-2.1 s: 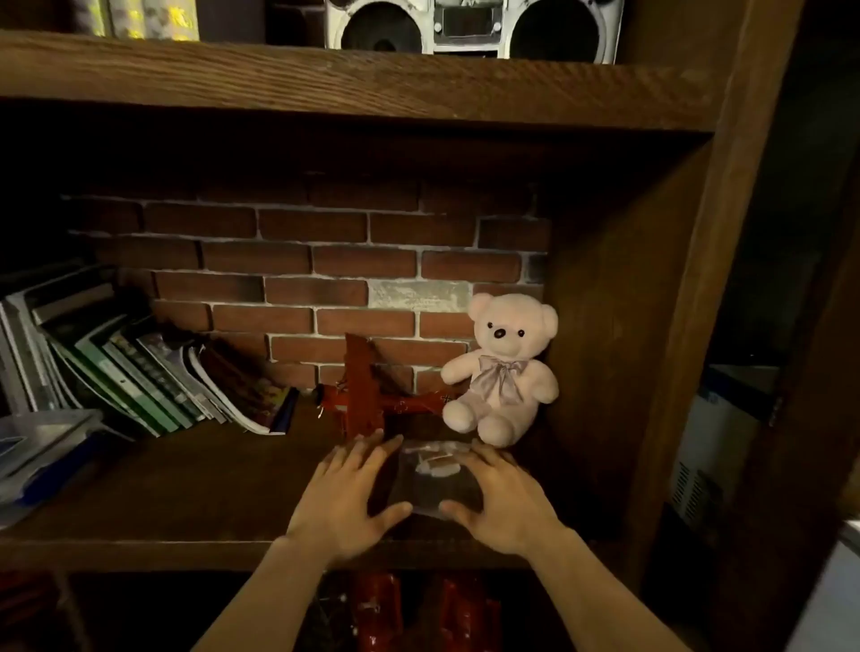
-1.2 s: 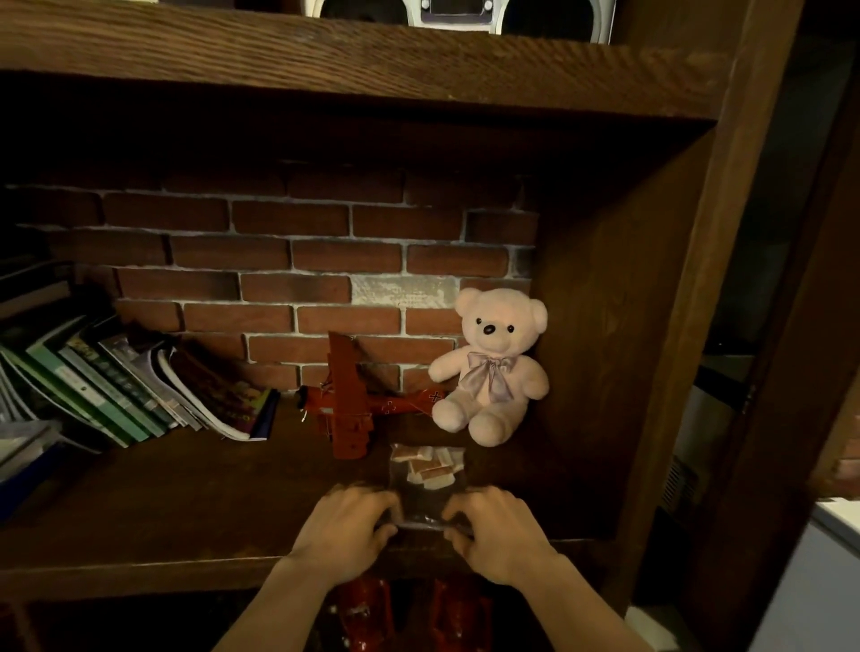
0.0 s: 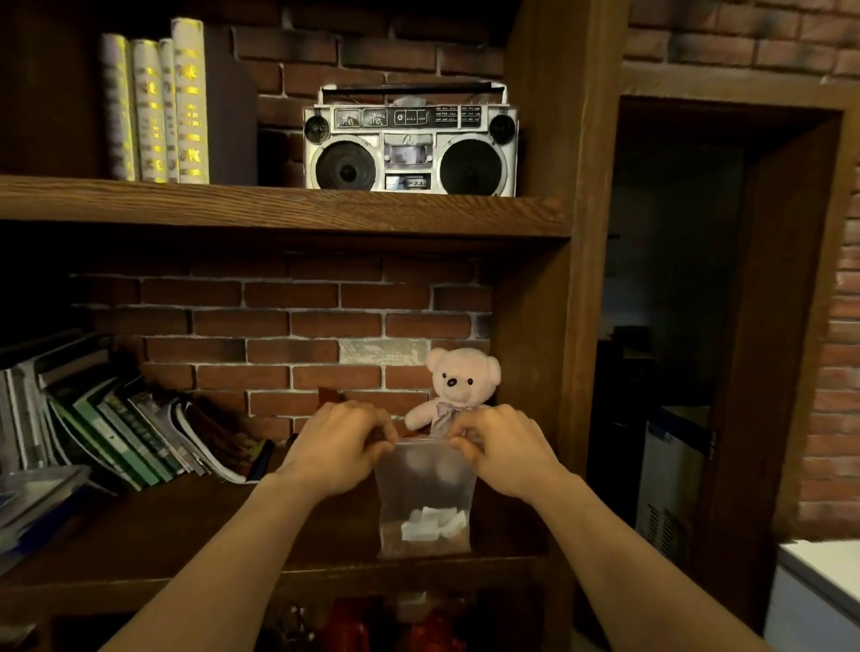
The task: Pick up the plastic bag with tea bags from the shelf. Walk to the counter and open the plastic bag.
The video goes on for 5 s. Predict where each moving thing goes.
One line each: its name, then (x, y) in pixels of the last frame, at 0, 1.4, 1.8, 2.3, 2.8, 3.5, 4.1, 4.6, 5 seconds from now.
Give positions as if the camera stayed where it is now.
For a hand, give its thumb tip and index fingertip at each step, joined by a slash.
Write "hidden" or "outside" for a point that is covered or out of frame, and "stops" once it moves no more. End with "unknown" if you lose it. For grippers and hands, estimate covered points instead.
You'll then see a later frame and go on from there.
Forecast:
clear plastic zip bag: (425, 497) (649, 639) outside hidden hidden hidden hidden hidden hidden
bunch of orange and white tea bags: (430, 528) outside outside hidden hidden hidden hidden hidden hidden
left hand: (393, 439)/(396, 437) (600, 534)/(607, 534) outside unknown
right hand: (451, 435)/(445, 434) (693, 553)/(676, 549) outside unknown

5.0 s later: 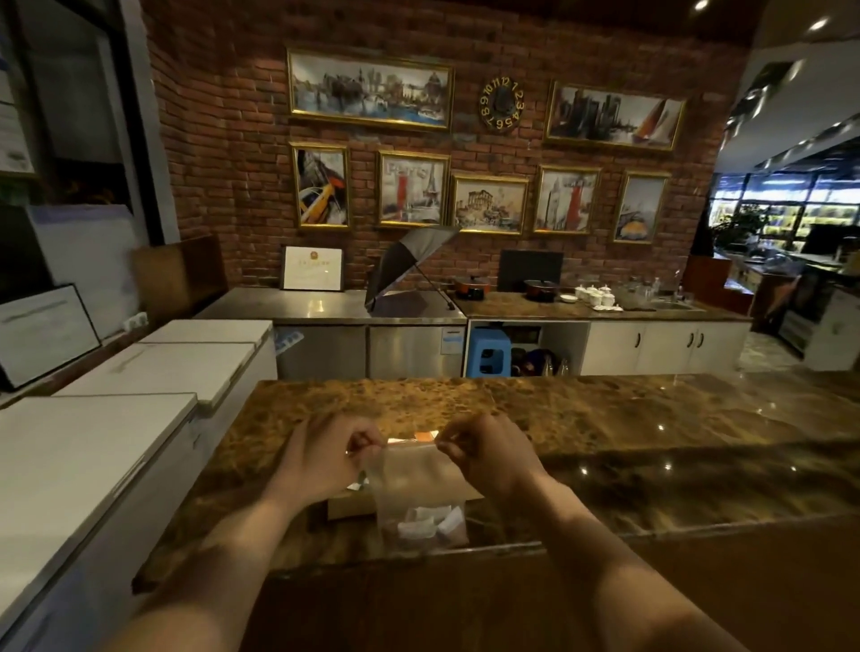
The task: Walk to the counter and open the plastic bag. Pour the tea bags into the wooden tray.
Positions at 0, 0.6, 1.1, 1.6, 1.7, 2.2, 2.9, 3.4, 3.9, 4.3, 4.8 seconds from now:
clear plastic zip bag: (419, 496) (445, 415) (446, 406) (422, 401) (422, 402) (421, 401) (425, 400) (416, 382) (427, 360) (423, 398) (424, 439)
bunch of orange and white tea bags: (429, 526) (450, 429) (452, 426) (424, 422) (424, 422) (424, 422) (430, 416) (408, 406) (443, 384) (451, 398) (445, 408)
left hand: (376, 449)/(383, 447) (433, 388)/(438, 387) (432, 373)/(439, 377) (421, 371)/(428, 373) (423, 372)/(428, 372) (426, 371)/(425, 370) (408, 365)/(411, 370) (398, 347)/(405, 348) (392, 335)/(401, 342) (370, 384)/(378, 396) (440, 403)/(435, 376)
right hand: (438, 443)/(433, 441) (456, 384)/(452, 386) (458, 357)/(462, 357) (426, 361)/(422, 367) (426, 362)/(422, 366) (429, 364)/(422, 367) (433, 364)/(431, 372) (446, 366)/(443, 378) (446, 391)/(437, 395) (456, 405)/(456, 404) (449, 414)/(447, 399)

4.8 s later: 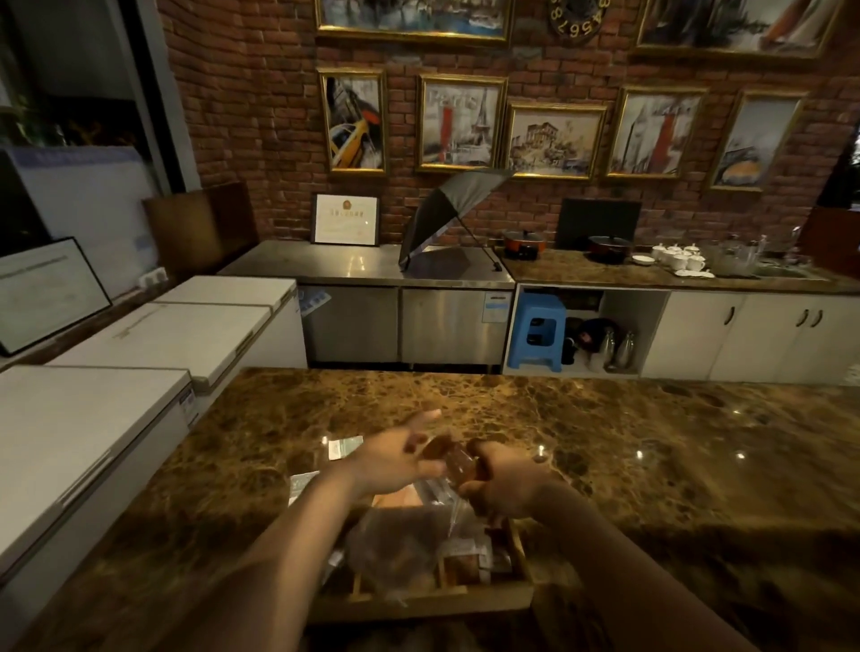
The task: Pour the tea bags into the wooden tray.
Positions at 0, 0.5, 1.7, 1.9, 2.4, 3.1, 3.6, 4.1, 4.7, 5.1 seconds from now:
clear plastic zip bag: (414, 524) (413, 536) (407, 507) (401, 499) (449, 497) (483, 510) (485, 483) (497, 435) (606, 464) (656, 535)
bunch of orange and white tea bags: (454, 470) (430, 493) (406, 521) (400, 539) (446, 520) (474, 556) stops
left hand: (446, 464)/(444, 411) (413, 484)/(412, 452) (399, 440)/(398, 423) (391, 428)/(388, 410) (434, 430)/(427, 413) (471, 448)/(464, 435) (472, 424)/(464, 405) (486, 402)/(467, 366) (570, 475)/(574, 430) (631, 563)/(626, 507)
right hand: (459, 485)/(461, 449) (459, 490)/(444, 454) (435, 453)/(410, 433) (426, 440)/(406, 421) (475, 439)/(456, 411) (513, 453)/(489, 427) (513, 421)/(494, 402) (549, 396)/(536, 380) (654, 473)/(664, 458) (699, 557)/(733, 515)

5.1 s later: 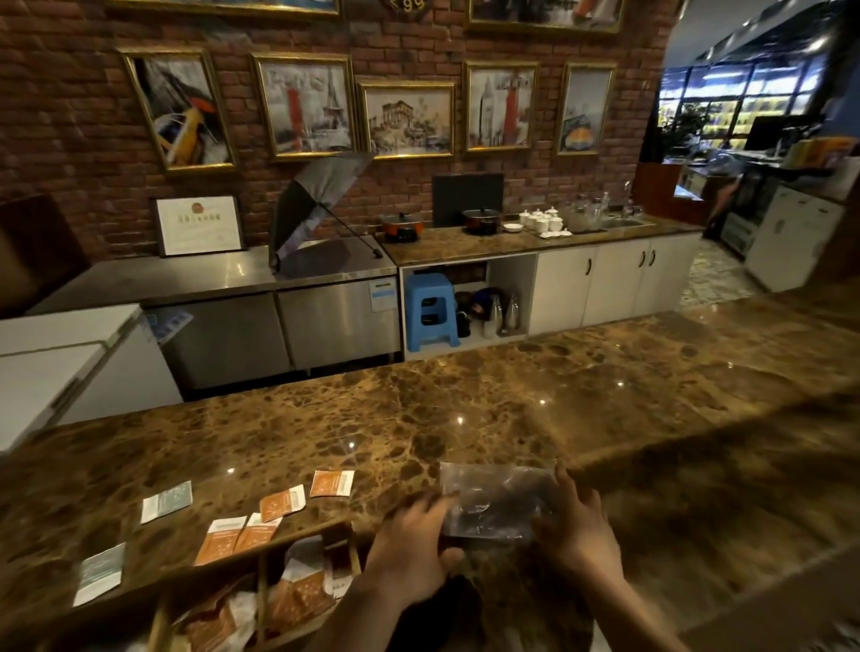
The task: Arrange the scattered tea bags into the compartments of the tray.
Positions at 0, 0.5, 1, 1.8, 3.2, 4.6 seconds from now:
bunch of orange and white tea bags: (301, 589) (301, 589) (305, 589) hidden (287, 606) (323, 585)
orange tea bag: (332, 483) (332, 483) (332, 483) (332, 483) (332, 483) (321, 468)
left hand: (464, 543)/(460, 485) (432, 548)/(431, 509) (291, 597)/(296, 563) (289, 605)/(299, 590) (208, 623)/(228, 574) (220, 535)/(214, 522)
right hand: (527, 515)/(555, 464) (488, 502)/(499, 476) (312, 548)/(301, 525) (304, 542)/(305, 496) (284, 594)/(276, 581) (322, 468)/(319, 465)

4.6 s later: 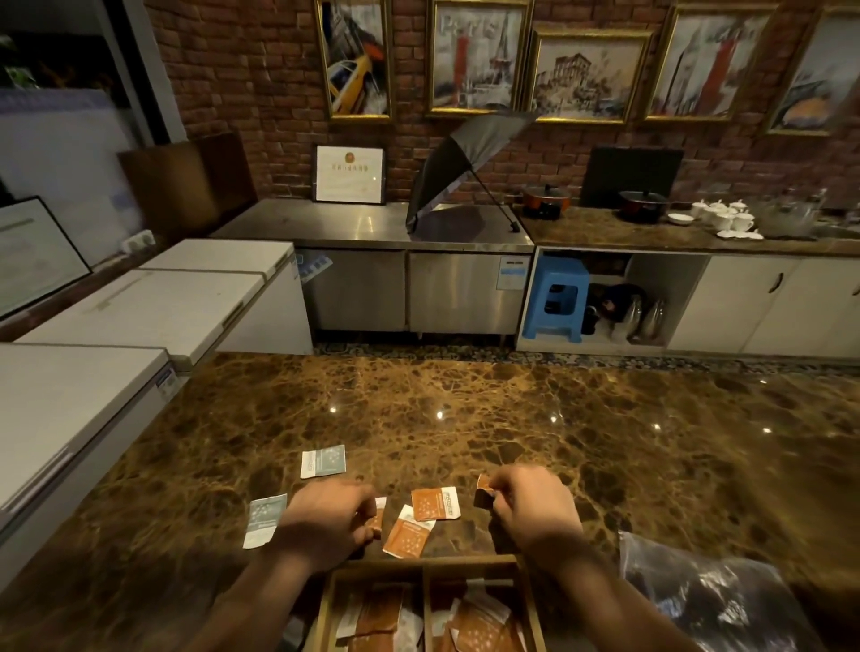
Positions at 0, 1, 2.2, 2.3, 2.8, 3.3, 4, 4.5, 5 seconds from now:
orange tea bag: (408, 534) (408, 534) (375, 504) (371, 499) (382, 543) hidden hidden hidden hidden
orange tea bag: (435, 503) (435, 503) (449, 482) (455, 477) (466, 531) (471, 610) hidden hidden hidden
green tea bag: (322, 461) (322, 461) (322, 461) (322, 461) (322, 461) (322, 461) (322, 461) (319, 462) (319, 478)
left hand: (378, 525)/(371, 506) (379, 618)/(382, 603) (372, 501)/(371, 480) (365, 507)/(366, 485) (383, 569)/(383, 517) (387, 640)/(403, 618) (283, 534)/(282, 492) (290, 512)/(258, 483) (262, 533)/(262, 507)
right hand: (491, 485)/(485, 479) (457, 579)/(458, 572) (460, 481)/(452, 473) (466, 475)/(458, 467) (467, 533)/(460, 516) (466, 648)/(462, 614) (405, 533)/(404, 506) (322, 481)/(318, 455) (321, 477)/(319, 473)

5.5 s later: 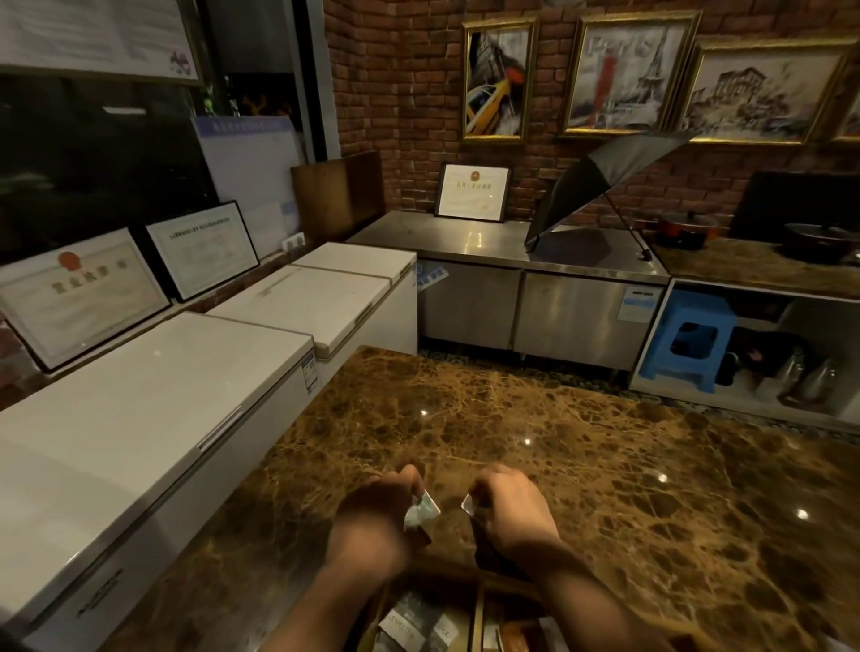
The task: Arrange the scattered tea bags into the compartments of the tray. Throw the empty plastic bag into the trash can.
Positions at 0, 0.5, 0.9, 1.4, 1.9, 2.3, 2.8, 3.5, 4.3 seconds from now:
clear plastic zip bag: outside outside outside outside outside outside outside outside (665, 513)
green tea bag: (421, 509) (410, 614) (413, 622) hidden hidden hidden hidden hidden hidden
green tea bag: (472, 504) (467, 542) (444, 603) hidden hidden hidden hidden hidden hidden
left hand: (425, 526)/(426, 490) (404, 616)/(430, 584) outside/(420, 601) (406, 600)/(413, 521) (595, 640)/(574, 533) outside outside outside (683, 622)/(704, 580)
right hand: (478, 506)/(469, 491) (480, 551)/(454, 525) (453, 596)/(436, 568) (468, 571)/(458, 545) outside outside outside outside outside

